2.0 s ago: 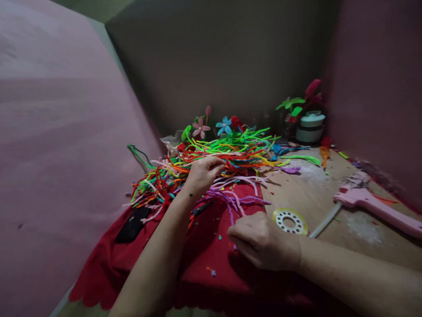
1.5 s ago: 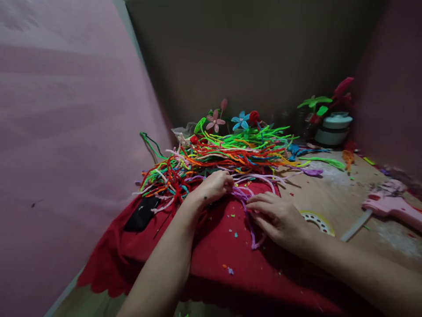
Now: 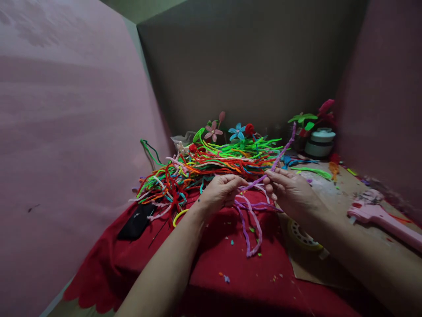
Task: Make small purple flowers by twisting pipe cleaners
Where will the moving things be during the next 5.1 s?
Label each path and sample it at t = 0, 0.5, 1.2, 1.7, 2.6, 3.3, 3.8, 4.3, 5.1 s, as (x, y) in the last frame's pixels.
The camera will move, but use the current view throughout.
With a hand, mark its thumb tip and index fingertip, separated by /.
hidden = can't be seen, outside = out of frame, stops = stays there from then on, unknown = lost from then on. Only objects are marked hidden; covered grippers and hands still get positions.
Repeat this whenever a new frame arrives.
purple pipe cleaner: (270, 173) (282, 169) (261, 167) (289, 211) (283, 239) (286, 247) (297, 248) (297, 248) (308, 250)
scissors with yellow and red handles: (182, 218) (182, 218) (182, 218) (182, 218) (182, 218) (200, 220) (195, 224) (214, 221) (219, 224)
left hand: (244, 180)/(247, 188) (235, 181)/(229, 189) (206, 164)/(206, 165) (202, 160)/(199, 165) (252, 184)/(242, 194) (195, 222)/(198, 220) (192, 227)/(195, 222) (205, 229)/(218, 210) (208, 231)/(222, 215)
right hand: (266, 173)/(269, 176) (289, 156)/(288, 156) (281, 159)/(274, 154) (275, 166)/(269, 163) (251, 197)/(257, 202) (250, 203)/(256, 210) (249, 204)/(255, 217) (250, 204)/(262, 220) (251, 206)/(250, 215)

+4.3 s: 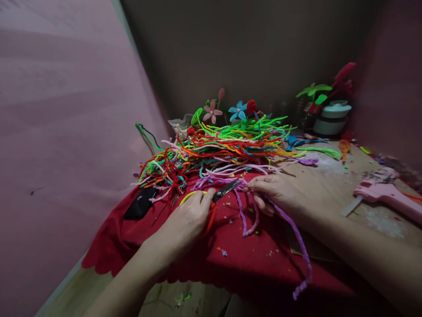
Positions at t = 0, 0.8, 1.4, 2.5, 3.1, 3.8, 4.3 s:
purple pipe cleaner: (293, 226) (305, 229) (307, 230) (313, 234) (279, 228) (284, 187) (276, 194)
scissors with yellow and red handles: (210, 202) (215, 204) (217, 208) (191, 193) stops
left hand: (203, 209)/(216, 192) (205, 211)/(220, 196) (210, 217)/(222, 201) (245, 191)/(247, 191) (234, 146)/(233, 157) (297, 215)/(326, 219) (261, 207)/(281, 200)
right hand: (247, 185)/(259, 200) (248, 187)/(247, 196) (248, 186)/(252, 196) (249, 182)/(250, 190) (249, 180)/(250, 188) (279, 144)/(289, 156) (283, 147)/(288, 148)

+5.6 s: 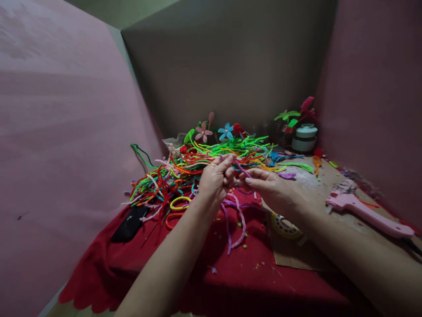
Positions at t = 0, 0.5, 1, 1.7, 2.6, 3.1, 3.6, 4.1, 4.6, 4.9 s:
purple pipe cleaner: (241, 170) (231, 172) (230, 176) (238, 167) (238, 169) (234, 173) (238, 173) (242, 173) (246, 175) (239, 183)
left hand: (236, 155)/(235, 158) (211, 151)/(216, 158) (212, 152)/(217, 161) (247, 178)/(247, 178) (246, 174)/(238, 184) (238, 170)/(232, 175) (244, 176)/(239, 180) (246, 179)/(245, 181) (244, 185)/(239, 189) (244, 188)/(239, 192)
right hand: (246, 181)/(242, 178) (245, 179)/(241, 182) (239, 188)/(237, 186) (245, 183)/(246, 181) (240, 188)/(242, 191) (239, 189)/(241, 192) (242, 187)/(241, 186) (246, 186)/(246, 185) (245, 188)/(249, 196) (247, 190)/(245, 194)

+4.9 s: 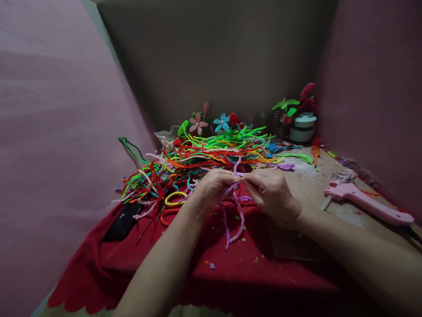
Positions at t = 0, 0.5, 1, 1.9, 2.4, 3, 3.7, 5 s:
purple pipe cleaner: (236, 176) (236, 173) (237, 168) (238, 175) (241, 176) (241, 176) (240, 178) (250, 164)
left hand: (242, 181)/(236, 186) (243, 176)/(243, 175) (238, 171)/(232, 178) (240, 177)/(239, 182) (243, 175)/(241, 179) (243, 175)/(237, 182) (239, 171)/(239, 176) (255, 179)/(248, 190)
right hand: (245, 183)/(242, 188) (243, 175)/(245, 184) (240, 177)/(239, 185) (242, 174)/(238, 178) (243, 181)/(243, 188) (243, 181)/(242, 188) (239, 188)/(242, 194) (245, 172)/(241, 172)

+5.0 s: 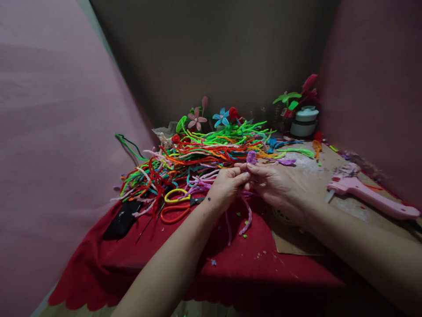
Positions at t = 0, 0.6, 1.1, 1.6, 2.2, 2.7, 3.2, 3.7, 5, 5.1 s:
purple pipe cleaner: (251, 159) (250, 169) stops
left hand: (257, 174)/(250, 185) (253, 179)/(249, 185) (248, 172)/(250, 168) (252, 171)/(257, 170) (247, 176)/(253, 176) (246, 181)/(247, 182) (253, 182)/(261, 180) (254, 173)/(247, 170) (249, 176)/(251, 170) (250, 177)/(251, 169)
right hand: (246, 168)/(242, 168) (248, 162)/(247, 164) (254, 159)/(256, 157) (252, 162)/(256, 160) (249, 168)/(252, 170) (248, 171)/(254, 177) (249, 175)/(252, 175) (245, 169)/(252, 174) (249, 165)/(249, 164) (249, 165)/(249, 164)

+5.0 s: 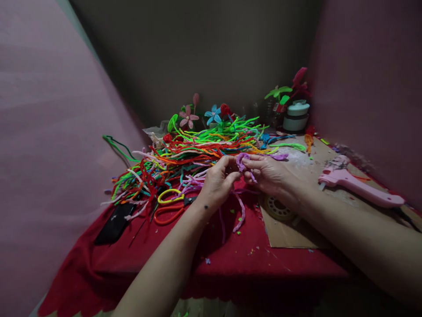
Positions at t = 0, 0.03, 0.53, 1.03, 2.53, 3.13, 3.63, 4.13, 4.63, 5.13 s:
left hand: (241, 173)/(242, 166) (241, 174)/(243, 166) (236, 175)/(240, 178) (237, 184)/(240, 184) (247, 171)/(244, 173) (243, 175)/(237, 170) (240, 176)/(237, 172) (242, 171)/(238, 175) (241, 173)/(243, 178) (235, 171)/(238, 179)
right hand: (240, 162)/(240, 161) (240, 162)/(240, 161) (239, 167)/(241, 166) (243, 168)/(243, 169) (240, 160)/(244, 166) (238, 166)/(240, 168) (236, 168)/(241, 171) (238, 168)/(237, 167) (241, 172)/(240, 170) (237, 172)/(237, 173)

